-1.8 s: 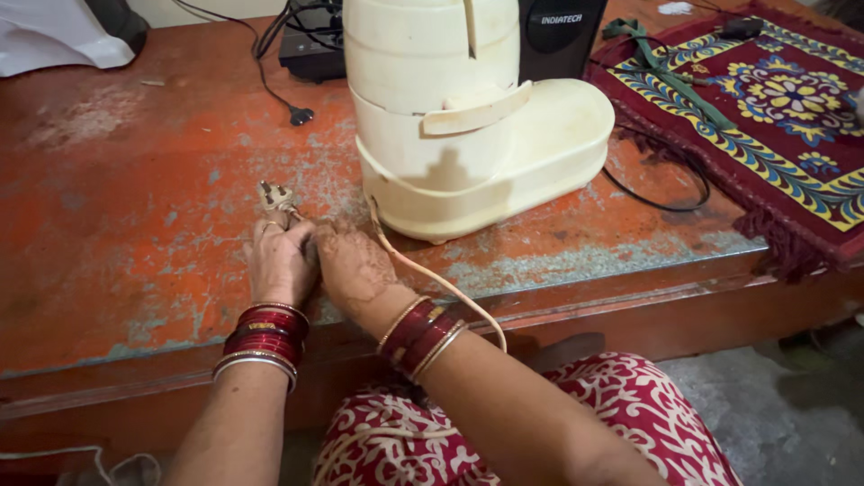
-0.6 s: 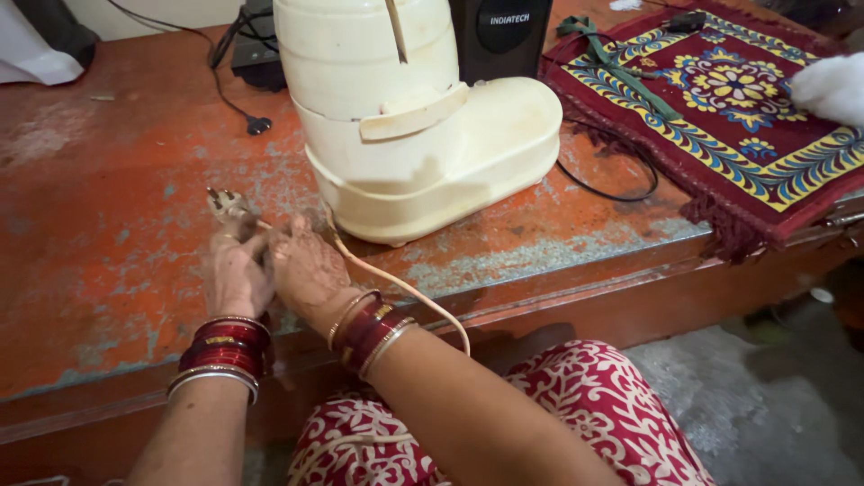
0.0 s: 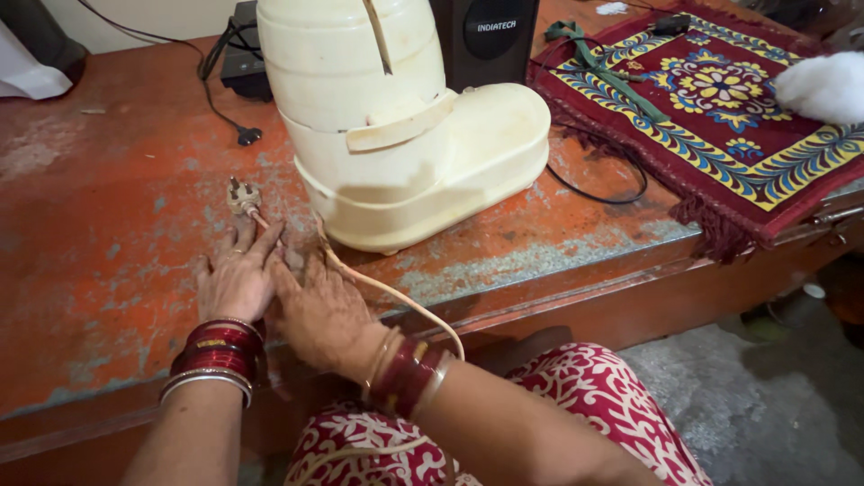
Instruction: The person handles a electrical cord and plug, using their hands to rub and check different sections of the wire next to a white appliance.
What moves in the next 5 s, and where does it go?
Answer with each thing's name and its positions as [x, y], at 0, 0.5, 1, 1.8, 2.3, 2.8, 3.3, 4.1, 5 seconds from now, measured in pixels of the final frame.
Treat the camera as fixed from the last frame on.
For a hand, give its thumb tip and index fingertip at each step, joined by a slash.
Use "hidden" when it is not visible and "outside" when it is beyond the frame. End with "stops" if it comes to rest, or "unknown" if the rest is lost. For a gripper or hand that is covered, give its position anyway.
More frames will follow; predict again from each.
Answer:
right hand: [281, 318]/[284, 257] [291, 291]/[294, 254] [298, 306]/[299, 279] [292, 296]/[295, 273] [294, 306]/[296, 275] [287, 298]/[291, 267] [294, 298]/[296, 264] [292, 291]/[290, 261] [285, 291]/[285, 259]

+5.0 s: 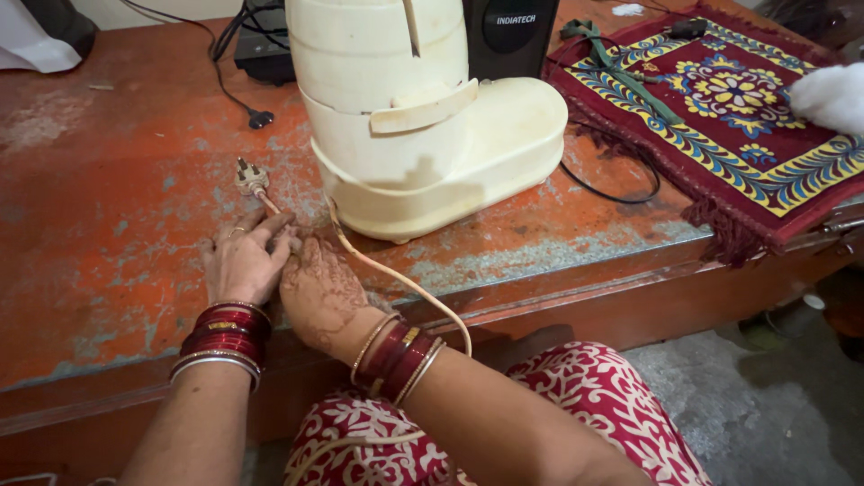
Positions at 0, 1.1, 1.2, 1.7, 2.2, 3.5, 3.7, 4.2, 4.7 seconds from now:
beige power cord with plug: [259, 192] [257, 192] [254, 194] [249, 192] [249, 192] [249, 191] [246, 193] [250, 189] [242, 188]
left hand: [292, 235]/[287, 217] [290, 238]/[282, 215] [286, 239]/[281, 213] [282, 238]/[276, 214] [284, 235]/[280, 216] [289, 232]/[280, 213] [291, 234]/[278, 212] [291, 247]/[303, 223] [284, 256]/[293, 227]
right hand: [293, 276]/[294, 245] [301, 296]/[298, 263] [292, 281]/[294, 257] [297, 292]/[300, 264] [293, 289]/[293, 263] [292, 284]/[293, 254] [294, 284]/[297, 243] [299, 273]/[304, 241] [300, 299]/[298, 255]

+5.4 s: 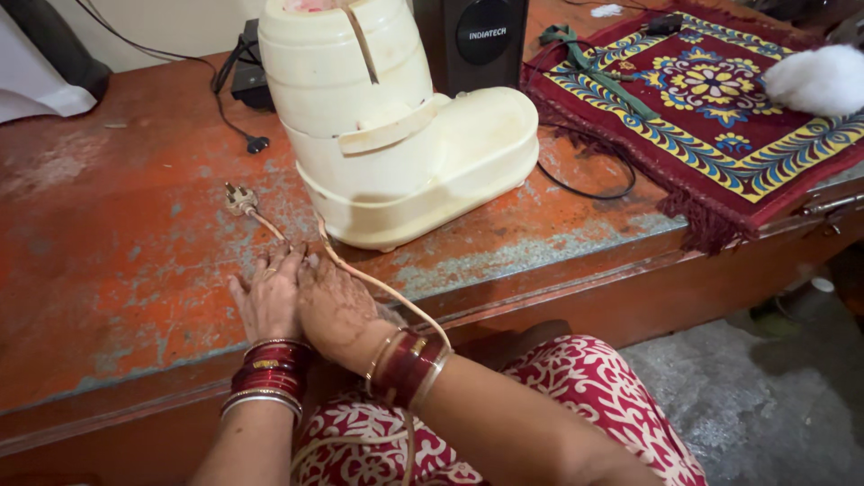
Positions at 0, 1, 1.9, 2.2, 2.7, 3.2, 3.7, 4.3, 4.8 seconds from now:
right hand: [310, 295]/[312, 257] [310, 290]/[312, 264] [317, 310]/[313, 278] [318, 305]/[318, 281] [310, 292]/[307, 263] [318, 308]/[317, 284] [309, 292]/[306, 270] [317, 305]/[311, 282] [309, 290]/[306, 262]

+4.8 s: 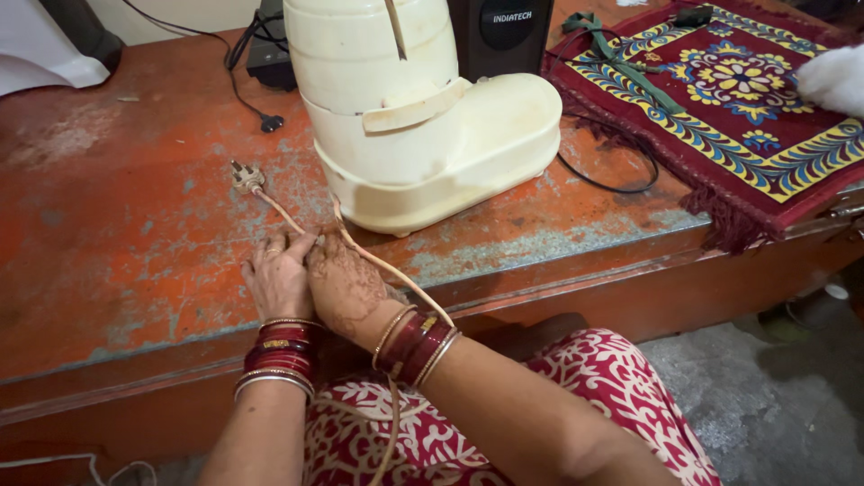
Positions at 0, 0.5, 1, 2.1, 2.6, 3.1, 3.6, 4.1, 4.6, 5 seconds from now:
right hand: [319, 273]/[317, 244] [323, 278]/[321, 256] [318, 271]/[317, 238] [314, 275]/[313, 242] [310, 274]/[307, 248] [313, 280]/[312, 252] [313, 288]/[307, 248] [316, 292]/[314, 267] [310, 276]/[314, 255] [317, 287]/[319, 261]

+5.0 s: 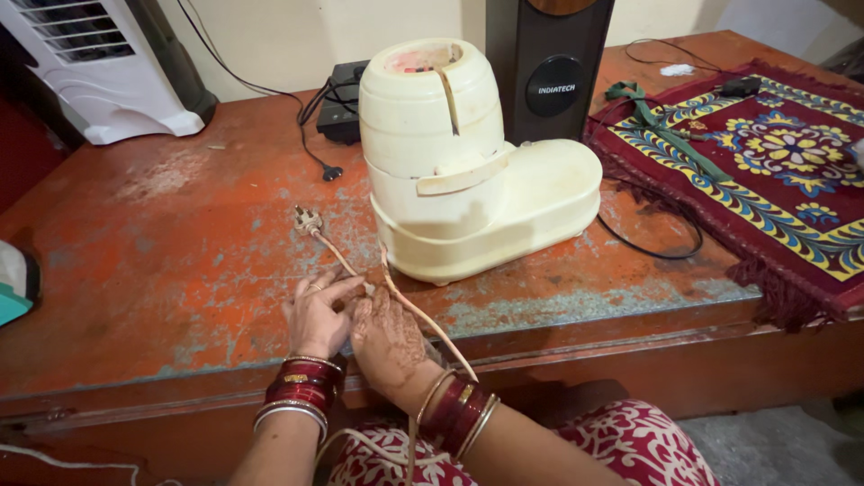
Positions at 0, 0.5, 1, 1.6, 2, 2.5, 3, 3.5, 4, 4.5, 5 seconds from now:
right hand: [364, 328]/[367, 303] [363, 318]/[368, 292] [361, 304]/[367, 287] [366, 319]/[367, 301] [366, 323]/[364, 305] [367, 325]/[367, 311] [365, 323]/[363, 306] [369, 341]/[366, 326] [369, 334]/[366, 320] [370, 330]/[370, 312] [370, 330]/[365, 312]

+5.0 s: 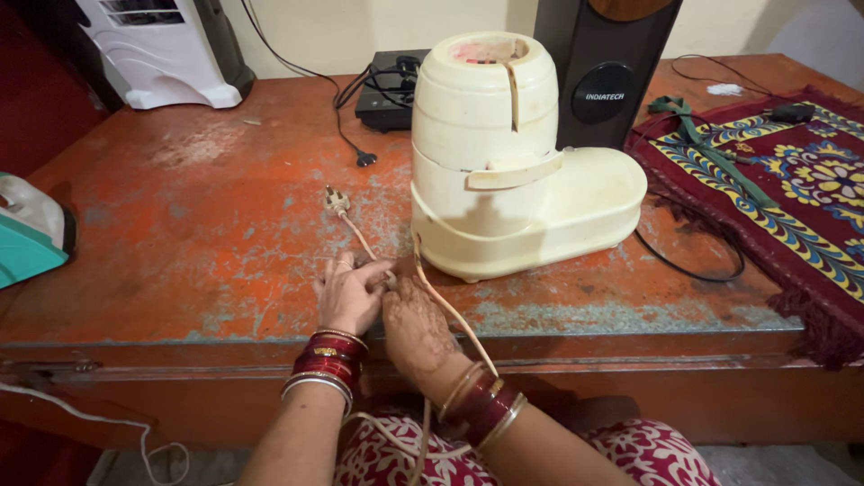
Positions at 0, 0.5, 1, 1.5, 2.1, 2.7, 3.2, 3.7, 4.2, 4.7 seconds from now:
right hand: [394, 315]/[390, 297] [388, 298]/[385, 289] [387, 316]/[388, 294] [384, 304]/[381, 285] [390, 311]/[391, 293] [388, 307]/[389, 289] [389, 319]/[389, 295] [393, 316]/[391, 286] [390, 322]/[391, 295] [390, 313]/[389, 291]

